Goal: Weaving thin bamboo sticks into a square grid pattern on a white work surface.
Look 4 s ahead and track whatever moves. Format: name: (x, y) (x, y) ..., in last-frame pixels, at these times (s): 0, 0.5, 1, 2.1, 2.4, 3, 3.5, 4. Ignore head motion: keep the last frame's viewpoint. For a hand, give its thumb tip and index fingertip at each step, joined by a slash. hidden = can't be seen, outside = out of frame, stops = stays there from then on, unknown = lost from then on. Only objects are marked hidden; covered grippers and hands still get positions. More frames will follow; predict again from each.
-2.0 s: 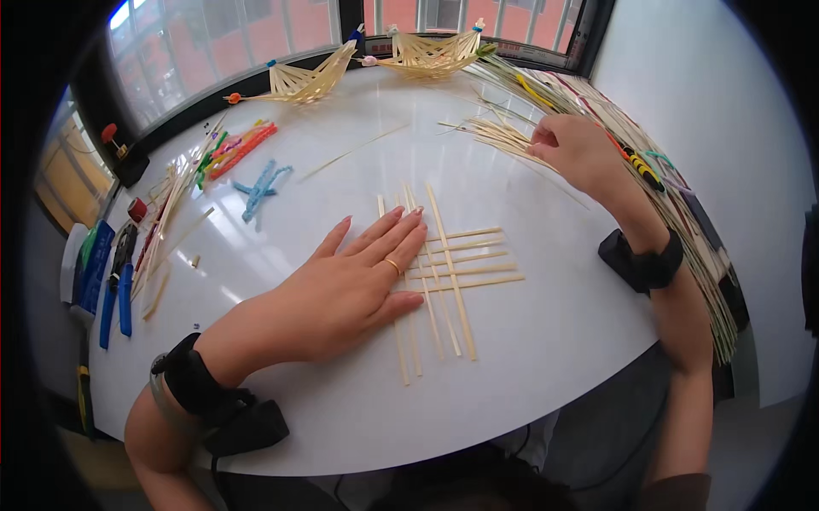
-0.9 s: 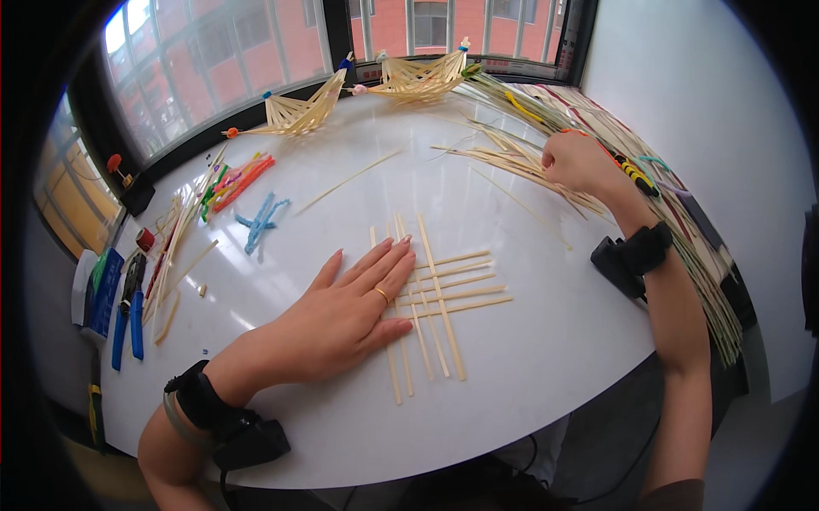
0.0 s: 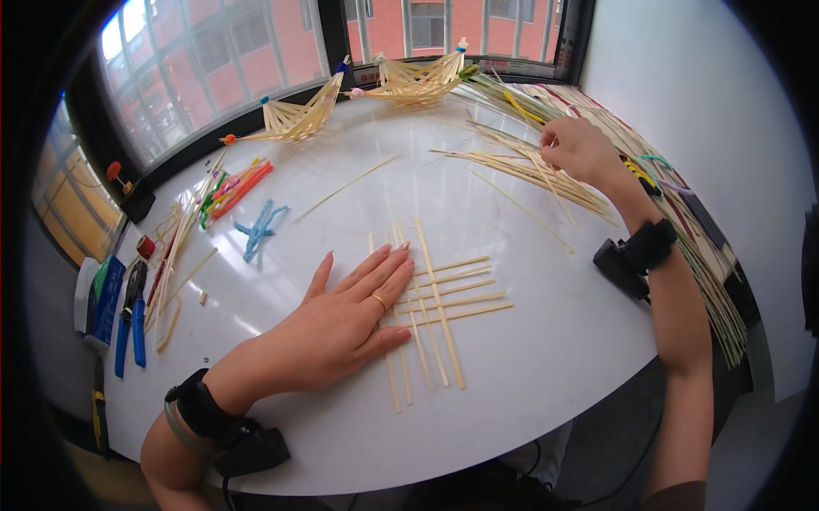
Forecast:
woven bamboo stick grid: (418, 295) (418, 295) (418, 295) (422, 295) (418, 291) (417, 266) (395, 194) (362, 188)
single thin bamboo stick: hidden (550, 110) (558, 192) (557, 161) stops
right hand: (547, 159)/(547, 155) (555, 117)/(554, 118) (521, 162)/(506, 128) unknown

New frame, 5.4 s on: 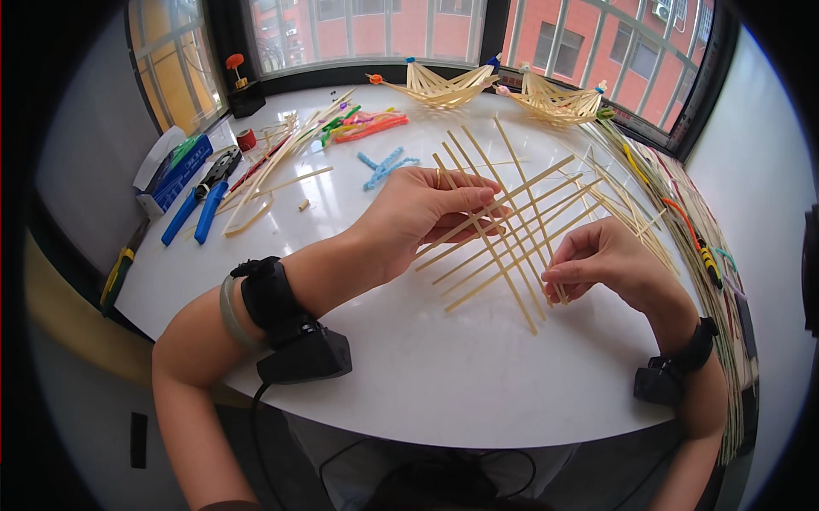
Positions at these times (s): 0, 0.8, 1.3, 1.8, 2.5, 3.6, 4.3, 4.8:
woven bamboo stick grid: (509, 230) (540, 165) (526, 153) (511, 161) (513, 164) (525, 165) (527, 175) (542, 175)
left hand: (489, 192)/(491, 197) (418, 85)/(391, 83) (519, 210)/(521, 207) (510, 208)/(512, 207) (527, 223)/(530, 221) (522, 213)/(523, 212) (524, 222)/(527, 221) (532, 223)/(534, 218)
right hand: (546, 274)/(552, 281) (559, 220)/(544, 236) (552, 224)/(533, 237) (540, 237)/(529, 241) (532, 252)/(523, 246) (537, 249)/(527, 251) (534, 246)/(524, 253) (536, 247)/(520, 250)

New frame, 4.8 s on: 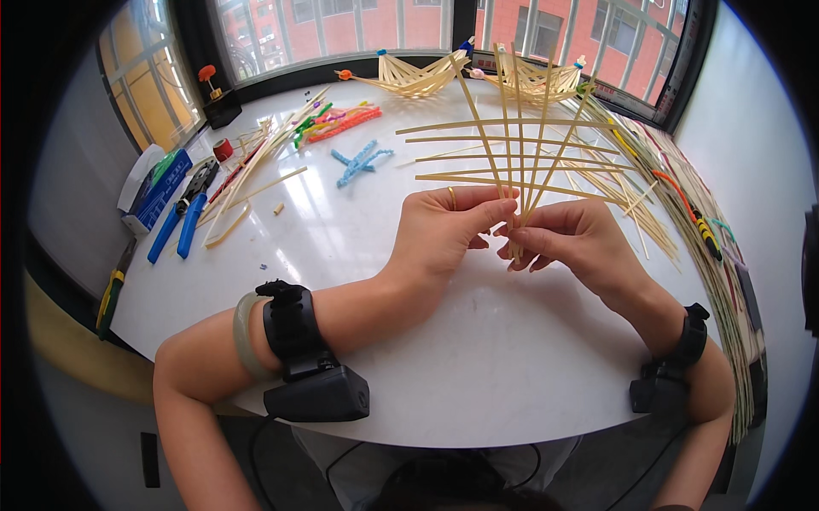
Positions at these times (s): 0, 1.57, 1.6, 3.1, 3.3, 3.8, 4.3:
woven bamboo stick grid: (517, 153) (518, 154) (519, 154) (510, 150) (513, 152) (534, 136) (501, 194)
left hand: (511, 205)/(513, 200) (511, 204)/(513, 204) (510, 204)/(513, 203) (510, 207)/(510, 201) (507, 211)/(509, 201) (462, 200)/(448, 172) (437, 138)/(458, 150)
right hand: (517, 230)/(501, 235) (515, 227)/(503, 244) (516, 226)/(503, 243) (519, 230)/(502, 242) (515, 227)/(498, 243) (543, 202)/(524, 216) (562, 245)/(550, 263)

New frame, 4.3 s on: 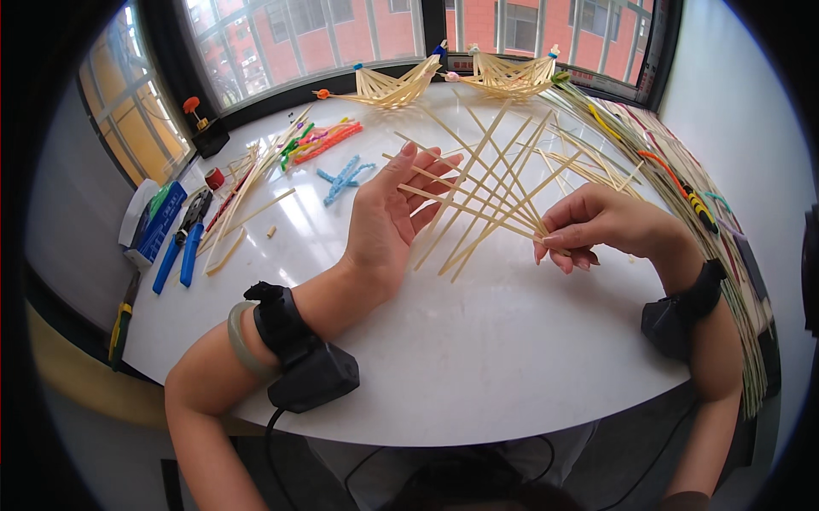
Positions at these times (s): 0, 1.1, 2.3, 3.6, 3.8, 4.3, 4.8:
woven bamboo stick grid: (480, 194) (490, 236) (489, 218) (499, 277) stops
left hand: (411, 147)/(435, 156) (462, 184)/(469, 193) (398, 161)/(386, 161) (468, 295)/(493, 244) (466, 305)/(489, 254) (441, 333)/(497, 233) (446, 346)/(500, 272)
right hand: (546, 238)/(538, 257) (557, 273)/(548, 287) (549, 249)/(542, 272) (566, 276)/(577, 282) (566, 282)/(579, 284) (547, 278)/(562, 255) (554, 329)/(526, 316)

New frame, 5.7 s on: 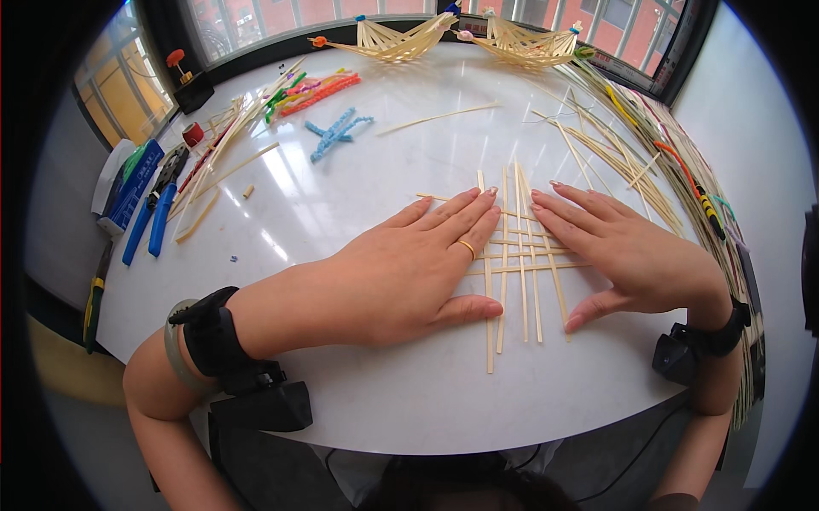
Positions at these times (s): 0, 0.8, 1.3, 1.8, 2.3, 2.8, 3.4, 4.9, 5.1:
left hand: (491, 309)/(490, 208) (489, 329)/(490, 207) (473, 280)/(485, 178) (459, 270)/(478, 229) (464, 273)/(478, 230) (462, 267)/(478, 229) (459, 270)/(482, 233) (457, 261)/(467, 220) (453, 259)/(460, 210)
right hand: (572, 331)/(544, 207) (535, 314)/(527, 198) (572, 282)/(565, 201) (569, 274)/(573, 234) (571, 270)/(573, 236) (573, 262)/(574, 238) (570, 262)/(562, 226) (564, 263)/(563, 228) (561, 263)/(560, 221)

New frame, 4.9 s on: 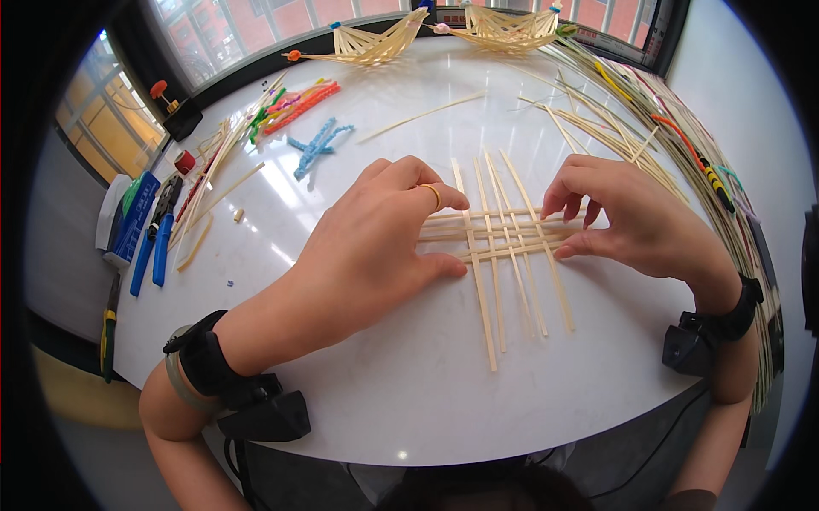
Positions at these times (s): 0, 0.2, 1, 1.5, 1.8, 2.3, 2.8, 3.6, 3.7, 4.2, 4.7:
left hand: (449, 264)/(456, 221) (445, 262)/(448, 211) (444, 250)/(454, 241) (444, 251)/(457, 233) (441, 253)/(454, 233) (440, 253)/(457, 231) (443, 248)/(448, 229) (441, 242)/(440, 236) (441, 235)/(442, 227) (442, 243)/(446, 231) (436, 256)/(443, 243)

